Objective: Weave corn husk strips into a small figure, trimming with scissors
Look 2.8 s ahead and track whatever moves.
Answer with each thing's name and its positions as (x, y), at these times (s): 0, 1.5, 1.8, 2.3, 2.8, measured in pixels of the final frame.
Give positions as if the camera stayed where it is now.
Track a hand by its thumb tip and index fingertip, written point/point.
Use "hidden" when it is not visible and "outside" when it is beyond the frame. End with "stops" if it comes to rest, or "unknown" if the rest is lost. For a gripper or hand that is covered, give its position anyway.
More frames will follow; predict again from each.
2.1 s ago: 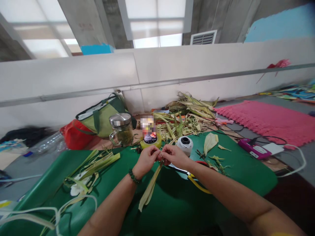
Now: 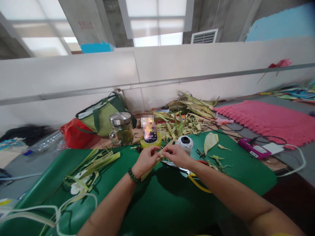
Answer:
left hand: (161, 154)/(163, 151) (163, 152)/(160, 158) (158, 151)/(155, 158) (160, 149)/(154, 155) (159, 147)/(156, 153)
right hand: (162, 153)/(162, 157) (163, 152)/(163, 157) (165, 152)/(164, 156) (171, 147)/(170, 150) (167, 150)/(165, 151)

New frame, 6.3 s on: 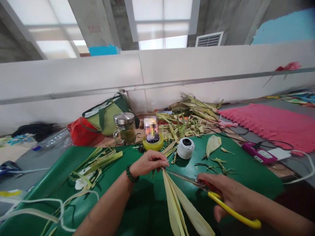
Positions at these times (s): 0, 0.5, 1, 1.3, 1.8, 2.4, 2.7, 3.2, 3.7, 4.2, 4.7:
bundle of corn husk strips: (173, 195) (172, 195) (167, 196) (165, 195) (157, 194) (161, 193) (155, 176) (154, 154) (144, 146) (153, 151) (146, 160)
scissors with red and yellow handles: (209, 191) (204, 187) (200, 186) (199, 186) (205, 189) (210, 172) (213, 174) stops
left hand: (169, 164)/(167, 168) (170, 164)/(168, 170) (171, 165)/(170, 172) (171, 164)/(170, 170) (169, 161)/(166, 166) (165, 165)/(166, 168) (137, 142)/(140, 131) (149, 150)/(152, 155) (148, 146)/(150, 150) (156, 156)/(156, 162) (146, 151)/(151, 158)
right hand: (208, 223)/(204, 191) (205, 218)/(196, 182) (200, 215)/(193, 182) (200, 213)/(196, 188) (207, 194)/(201, 187) (190, 170)/(181, 157) (150, 156)/(155, 158) (148, 154)/(151, 160) (147, 154)/(151, 158) (152, 149)/(152, 153) (149, 162)/(141, 164)

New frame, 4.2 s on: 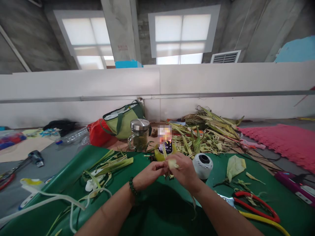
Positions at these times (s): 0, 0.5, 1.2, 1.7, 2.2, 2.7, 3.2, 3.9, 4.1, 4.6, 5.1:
bundle of corn husk strips: (169, 163) (160, 171) (163, 167) (165, 163) (162, 162) (161, 169) (166, 180) (162, 164) (162, 166) (161, 164) (161, 162)
left hand: (172, 169)/(170, 176) (161, 161)/(165, 170) (168, 168)/(168, 175) (168, 160)/(170, 164) (165, 157)/(164, 162) (168, 162)/(169, 166) (175, 168)/(168, 175) (165, 157)/(169, 159) (163, 165)/(168, 158) (163, 156)/(168, 157) (162, 155)/(166, 157)
right hand: (167, 160)/(166, 164) (164, 174)/(155, 175) (168, 158)/(169, 160) (170, 154)/(169, 157) (171, 151)/(171, 156) (172, 149)/(174, 159) (166, 178)/(157, 179) (163, 164)/(160, 166) (163, 164)/(159, 164) (164, 166)/(162, 166) (163, 163)/(162, 164)

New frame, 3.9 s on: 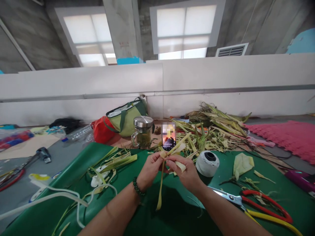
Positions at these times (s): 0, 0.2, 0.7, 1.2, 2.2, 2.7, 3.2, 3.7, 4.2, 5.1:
bundle of corn husk strips: (166, 161) (167, 163) (166, 161) (165, 159) (159, 165) (171, 159) (168, 159) (167, 164) (168, 167) (164, 180)
left hand: (170, 154)/(173, 156) (168, 162)/(173, 155) (168, 153)/(173, 154) (167, 152)/(171, 154) (172, 162)/(172, 161) (172, 161)/(174, 165) (169, 161)/(168, 162) (172, 163)/(172, 163) (173, 164)/(171, 171) (172, 165)/(169, 169)
right hand: (167, 161)/(165, 163) (168, 161)/(164, 161) (168, 163)/(166, 163) (168, 160)/(167, 161) (161, 171)/(156, 170) (169, 159)/(170, 159) (169, 163)/(171, 166) (169, 171)/(161, 170) (174, 156)/(174, 162) (167, 177)/(164, 182)

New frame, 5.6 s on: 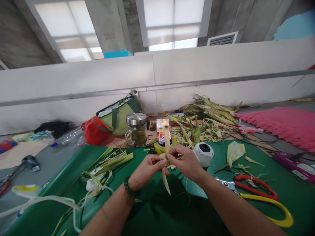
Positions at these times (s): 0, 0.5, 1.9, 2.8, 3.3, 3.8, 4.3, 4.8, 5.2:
bundle of corn husk strips: (165, 159) (163, 153) (163, 158) (164, 164) (166, 174) (162, 155) (164, 155) stops
left hand: (172, 161)/(170, 172) (168, 155)/(166, 164) (166, 161)/(167, 164) (163, 168)/(163, 175) unknown
right hand: (168, 154)/(171, 159) (169, 147)/(173, 153) (167, 156)/(168, 159) (165, 163)/(164, 167) (155, 159)/(153, 163) (172, 147)/(172, 154) (169, 151)/(164, 154) (170, 147)/(167, 151) (170, 148)/(168, 151)

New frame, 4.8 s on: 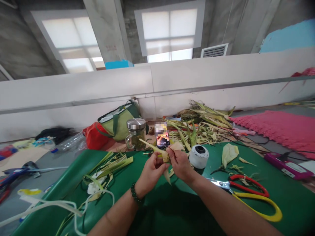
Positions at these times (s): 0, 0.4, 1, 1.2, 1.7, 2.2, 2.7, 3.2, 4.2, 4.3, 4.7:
bundle of corn husk strips: (164, 155) (164, 155) (163, 155) (162, 156) (162, 157) (159, 157) (160, 159) (161, 156) (160, 163) (158, 160) (156, 160)
left hand: (172, 163)/(167, 157) (165, 156)/(166, 153) (163, 153)/(166, 160) (164, 155)/(164, 160) (163, 156)/(158, 161) (159, 154)/(153, 159) (158, 154)/(153, 157) (165, 155)/(165, 167) (162, 152)/(163, 165) (162, 153)/(163, 164) (162, 154)/(162, 161)
right hand: (168, 149)/(165, 153) (168, 149)/(166, 153) (169, 150)/(167, 155) (166, 152)/(165, 158) (160, 160)/(164, 162) (161, 159)/(164, 159) (160, 161)/(167, 162) (164, 151)/(165, 156) (166, 150)/(169, 151) (162, 158)/(167, 164) (162, 169)/(171, 178)

